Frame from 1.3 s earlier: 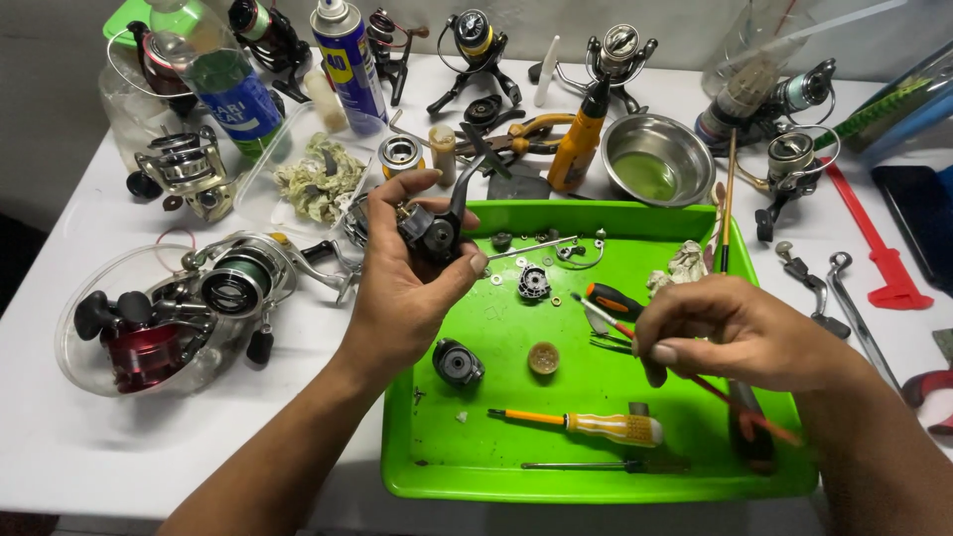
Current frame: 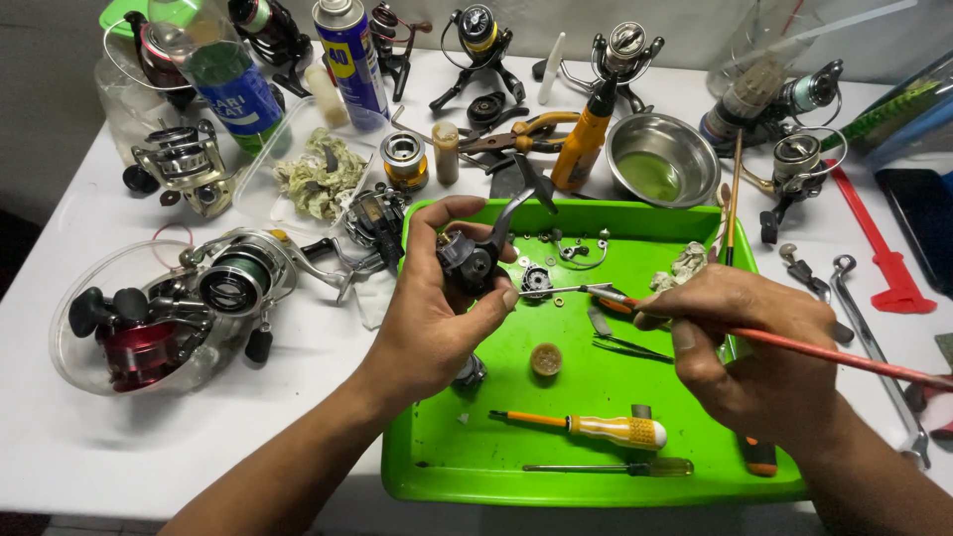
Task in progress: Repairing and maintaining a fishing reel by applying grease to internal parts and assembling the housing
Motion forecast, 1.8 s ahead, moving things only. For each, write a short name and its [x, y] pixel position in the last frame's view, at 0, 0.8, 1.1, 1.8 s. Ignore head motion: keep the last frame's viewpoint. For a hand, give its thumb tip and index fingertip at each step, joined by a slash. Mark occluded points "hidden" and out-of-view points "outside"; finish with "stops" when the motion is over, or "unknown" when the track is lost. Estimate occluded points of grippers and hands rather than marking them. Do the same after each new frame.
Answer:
red-handled paintbrush: [771, 339] [694, 312] [679, 329] [768, 342]
right hand: [679, 314]/[648, 311] [641, 302]/[632, 272] [614, 310]/[610, 290] [663, 324]/[629, 295]

